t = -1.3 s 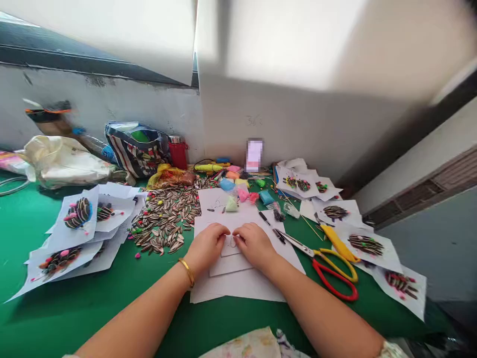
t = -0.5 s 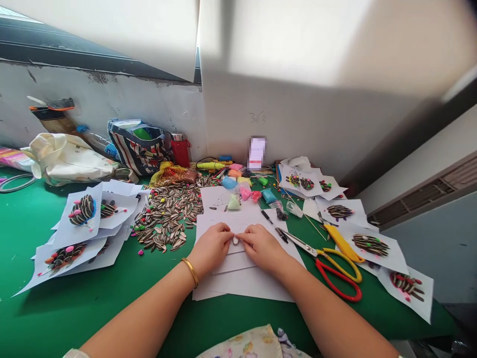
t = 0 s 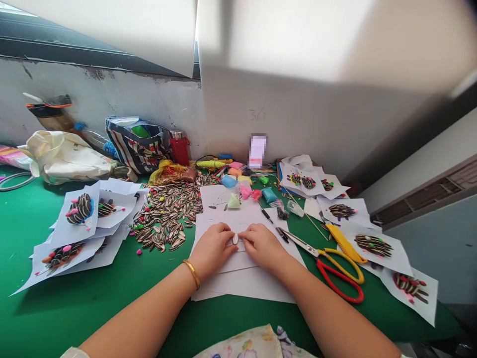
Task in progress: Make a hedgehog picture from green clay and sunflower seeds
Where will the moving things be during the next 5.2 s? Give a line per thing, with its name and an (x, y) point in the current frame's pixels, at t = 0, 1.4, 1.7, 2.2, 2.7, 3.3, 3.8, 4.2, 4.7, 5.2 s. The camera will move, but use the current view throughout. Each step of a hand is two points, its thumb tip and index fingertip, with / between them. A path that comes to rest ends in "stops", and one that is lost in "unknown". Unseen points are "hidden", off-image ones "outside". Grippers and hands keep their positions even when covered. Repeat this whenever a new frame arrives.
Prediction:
right hand: (245, 239)/(237, 237) (244, 240)/(234, 237) (245, 239)/(234, 236) (246, 240)/(234, 233) (245, 242)/(232, 236) (246, 241)/(233, 235) (248, 240)/(237, 237) (247, 243)/(236, 243) (246, 245)/(237, 246) (248, 249)/(236, 246)

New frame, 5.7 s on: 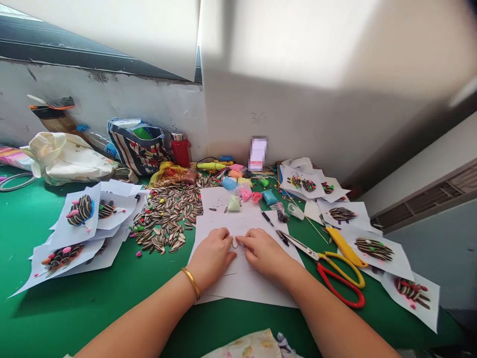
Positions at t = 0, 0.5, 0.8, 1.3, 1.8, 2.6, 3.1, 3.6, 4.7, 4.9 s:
pink plastic sculpting tool: hidden hidden hidden hidden hidden hidden hidden (281, 206) (255, 209) (255, 209)
small bag of black clay: (282, 215) (282, 215) (282, 215) (282, 215) (282, 215) (282, 215) (282, 215) (282, 215) (282, 215) (248, 216)
left hand: (232, 252)/(234, 245) (235, 255)/(235, 245) (236, 255)/(236, 244) (235, 254)/(235, 243) (236, 251)/(235, 233) (237, 251)/(237, 228) stops
right hand: (248, 248)/(235, 243) (248, 246)/(237, 239) (247, 246)/(238, 245) (249, 243)/(238, 232) (250, 238)/(239, 223) (250, 229)/(241, 218) (283, 217)/(280, 213) (280, 211)/(281, 210) (258, 216)/(256, 221) (258, 216)/(255, 221)

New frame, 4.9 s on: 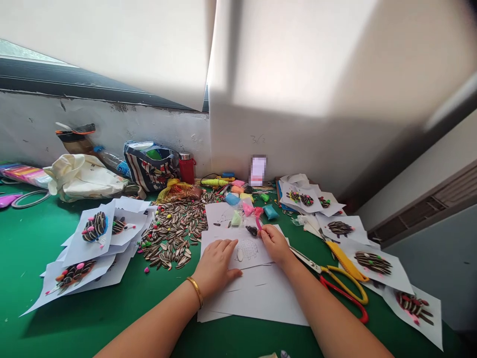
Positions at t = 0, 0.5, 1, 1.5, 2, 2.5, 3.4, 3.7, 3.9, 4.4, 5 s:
small paper with hedgehog outline: (247, 253) (247, 253) (247, 253) (247, 253) (249, 248) (249, 253) (247, 261) stops
pink plastic sculpting tool: (259, 224) (255, 228) (254, 229) (253, 231) (254, 231) (254, 233) (245, 252) (245, 253) (246, 253) (250, 251) (249, 250)
left hand: (239, 273)/(239, 242) (239, 273)/(240, 241) (236, 271)/(242, 241) (235, 273)/(243, 244) (231, 263)/(237, 264) (222, 256)/(232, 259) (235, 265)/(245, 258) (235, 267)/(245, 258) (237, 267)/(245, 258) (241, 268)/(246, 256) (240, 269)/(243, 250)
right hand: (262, 231)/(259, 235) (260, 234)/(256, 239) (260, 235)/(254, 235) (259, 237)/(255, 241) (260, 237)/(257, 243) (259, 239)/(256, 243) (254, 253)/(245, 253) (252, 254)/(245, 254) (254, 255)/(247, 256) (257, 251)/(249, 250) (257, 251)/(252, 252)

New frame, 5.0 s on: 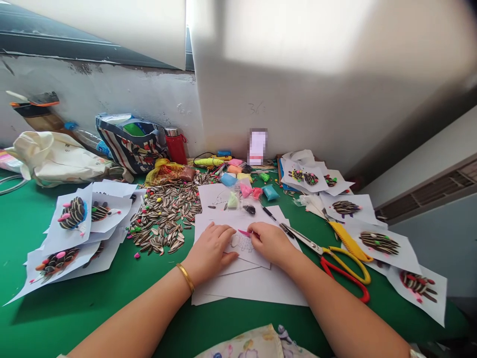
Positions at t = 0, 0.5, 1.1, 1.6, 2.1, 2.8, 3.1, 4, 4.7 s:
small paper with hedgehog outline: (242, 247) (244, 249) (247, 254) (246, 255) (246, 255) (246, 255) (246, 255) (249, 249) (249, 249)
pink plastic sculpting tool: (245, 234) (244, 235) (244, 232) (241, 236) (241, 236) (243, 235) (251, 243) (256, 246) (257, 244)
left hand: (235, 253)/(238, 234) (230, 248)/(237, 225) (238, 248)/(238, 224) (237, 243)/(237, 223) (237, 243)/(237, 224) (232, 254)/(242, 242) (231, 254)/(242, 242) (235, 253)/(242, 239) (236, 255)/(241, 238)
right hand: (254, 234)/(248, 236) (253, 235)/(246, 236) (254, 232)/(244, 233) (247, 236)/(242, 239) (248, 234)/(243, 236) (251, 234)/(248, 237) (255, 245)/(242, 238) (259, 243)/(240, 234) (260, 243)/(241, 228)

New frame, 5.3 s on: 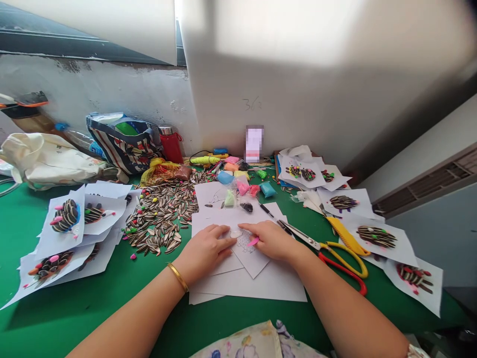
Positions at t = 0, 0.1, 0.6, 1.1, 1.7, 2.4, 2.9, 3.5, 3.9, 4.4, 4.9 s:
small white clay piece: (235, 233) (235, 233) (236, 233) (238, 236) stops
pink plastic sculpting tool: (254, 241) (254, 241) (253, 240) (253, 239) (248, 233) (246, 245) (245, 245) (242, 246) (240, 246) (240, 242) (244, 235)
left hand: (230, 250)/(238, 242) (230, 248)/(237, 242) (230, 246)/(237, 228) (233, 246)/(241, 241) (238, 249)/(234, 244) (236, 255)/(237, 238) (236, 255)/(236, 238) (236, 255)/(237, 238) (237, 255)/(236, 239) (238, 249)/(234, 239) (227, 238)/(231, 241)
right hand: (257, 240)/(238, 226) (257, 240)/(238, 227) (255, 238)/(238, 225) (255, 238)/(239, 226) (251, 233)/(239, 226) (254, 243)/(251, 246) (253, 243)/(251, 247) (247, 244)/(248, 250) (246, 245)/(246, 250) (249, 242)/(246, 246) (252, 235)/(248, 238)

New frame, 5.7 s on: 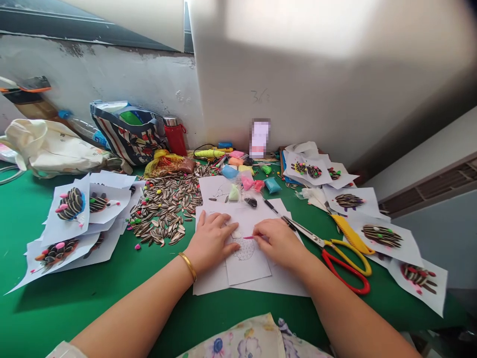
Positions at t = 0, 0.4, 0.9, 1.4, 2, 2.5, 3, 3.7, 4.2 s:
small paper with hedgehog outline: (245, 254) (247, 254) (247, 254) (247, 254) (247, 254) (247, 254) (247, 254) (254, 250) (255, 249)
pink plastic sculpting tool: (250, 238) (246, 234) (246, 235) (245, 236) (246, 235) (247, 234) (244, 234) (249, 230) (251, 228)
right hand: (257, 236)/(255, 241) (251, 233)/(248, 235) (250, 233)/(248, 237) (250, 234)/(250, 239) (250, 234)/(250, 239) (255, 231)/(253, 236) (253, 232)/(252, 237) (258, 228)/(253, 233) (259, 228)/(257, 230)

